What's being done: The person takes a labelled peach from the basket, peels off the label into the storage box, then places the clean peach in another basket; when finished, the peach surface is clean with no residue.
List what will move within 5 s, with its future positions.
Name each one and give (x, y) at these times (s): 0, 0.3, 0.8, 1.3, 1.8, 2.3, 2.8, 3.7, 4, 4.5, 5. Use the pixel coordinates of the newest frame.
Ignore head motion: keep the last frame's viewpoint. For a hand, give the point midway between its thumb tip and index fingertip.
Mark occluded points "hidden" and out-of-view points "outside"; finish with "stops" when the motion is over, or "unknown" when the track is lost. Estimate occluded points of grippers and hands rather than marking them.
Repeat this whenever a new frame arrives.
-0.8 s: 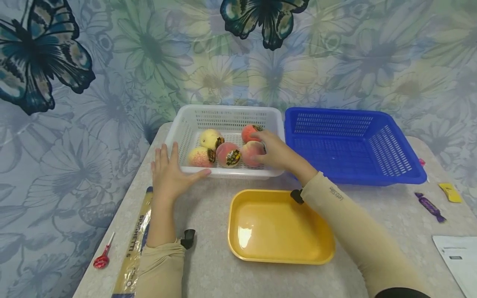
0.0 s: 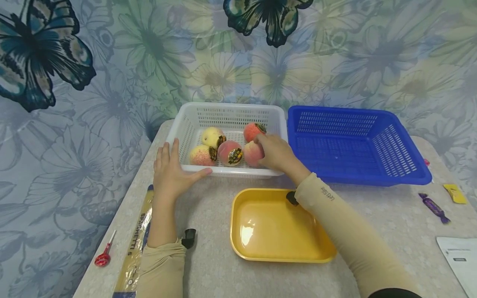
pink peach: (254, 154) (255, 154) (253, 154) (252, 155) (255, 151) (257, 140) (260, 141) (267, 145) (268, 148) (271, 154) (273, 159)
round black and gold fruit label: hidden hidden (262, 151) (261, 152) (261, 147) (266, 138) (268, 137) (273, 142) (275, 144) (278, 151) (281, 156)
right hand: (249, 152) (248, 152) (246, 154) (244, 155) (246, 150) (248, 141) (249, 141) (253, 146) (254, 148) (258, 155) (260, 160)

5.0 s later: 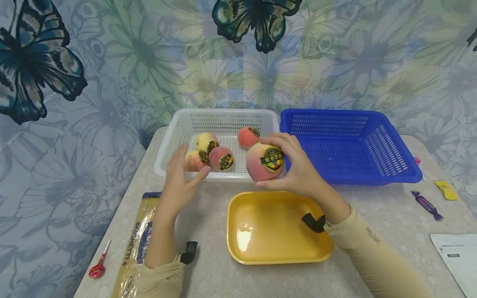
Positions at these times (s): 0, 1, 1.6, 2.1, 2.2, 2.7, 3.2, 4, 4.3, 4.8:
pink peach: (265, 162) (265, 173) (264, 170) (264, 171) (264, 171) (265, 172) (265, 173) (263, 171) stops
round black and gold fruit label: (273, 159) (274, 170) (276, 167) (277, 169) (277, 169) (280, 170) (280, 165) (284, 159) (293, 161) (308, 187)
left hand: (193, 155) (250, 163) (252, 161) (254, 162) (254, 163) (254, 164) (254, 164) (250, 161) (249, 160) (247, 159)
right hand: (252, 164) (254, 173) (263, 170) (266, 171) (266, 172) (268, 170) (276, 166) (280, 163) (292, 161) (305, 185)

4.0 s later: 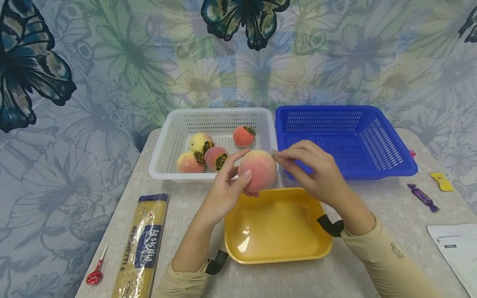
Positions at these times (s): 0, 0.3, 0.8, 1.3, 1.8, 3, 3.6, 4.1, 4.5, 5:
pink peach: (258, 171) (257, 170) (255, 169) (253, 168) (253, 167) (255, 168) (254, 168) (255, 170) (256, 173) (271, 172)
round black and gold fruit label: (277, 158) (286, 159) (303, 185) (293, 212) (288, 215) (281, 219) stops
left hand: (245, 161) (244, 160) (241, 159) (241, 158) (239, 157) (243, 158) (240, 157) (238, 157) (240, 157) (262, 158)
right hand: (275, 161) (286, 160) (301, 183) (287, 210) (281, 215) (277, 221) (283, 211) (331, 183) (372, 168) (385, 164)

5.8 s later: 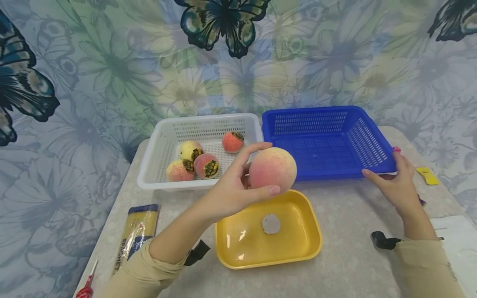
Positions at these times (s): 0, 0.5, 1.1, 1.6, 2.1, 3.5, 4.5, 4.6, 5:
pink peach: (273, 171) (312, 153) (347, 146) (351, 152) (350, 155) (353, 157) stops
left hand: (269, 167) (314, 150) (347, 142) (349, 150) (347, 153) (348, 154) (387, 123) (379, 125) (289, 133)

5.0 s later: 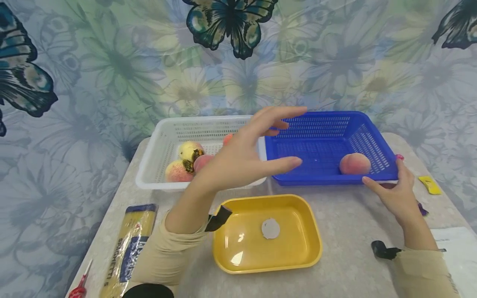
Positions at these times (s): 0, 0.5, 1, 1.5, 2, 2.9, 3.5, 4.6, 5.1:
red and yellow peach: (203, 163) (203, 163) (203, 163) (203, 163) (203, 163) (205, 166) (211, 164) (215, 161) (214, 153)
round black and gold fruit label: (211, 170) (211, 170) (211, 170) (211, 170) (211, 170) (210, 169) (208, 168) (210, 163) (210, 153)
left hand: (295, 135) (191, 155) (165, 166) (158, 171) (155, 171) (155, 172) unknown
right hand: (377, 168) (378, 164) (352, 147) (274, 156) (221, 161) (206, 164) (207, 164) (206, 161) (206, 153)

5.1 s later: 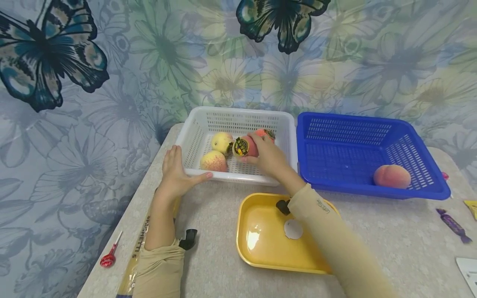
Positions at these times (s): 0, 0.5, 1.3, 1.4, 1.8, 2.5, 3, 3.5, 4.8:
red and yellow peach: (246, 147) (247, 148) (262, 155) (263, 156) (268, 159) (272, 165) (273, 174) (272, 175) (270, 181)
round black and gold fruit label: (241, 147) (244, 146) (261, 153) (263, 154) (269, 158) (275, 162) (277, 170) (277, 170) (302, 172)
right hand: (238, 146) (239, 147) (254, 155) (256, 156) (261, 159) (267, 163) (270, 171) (269, 172) (301, 173)

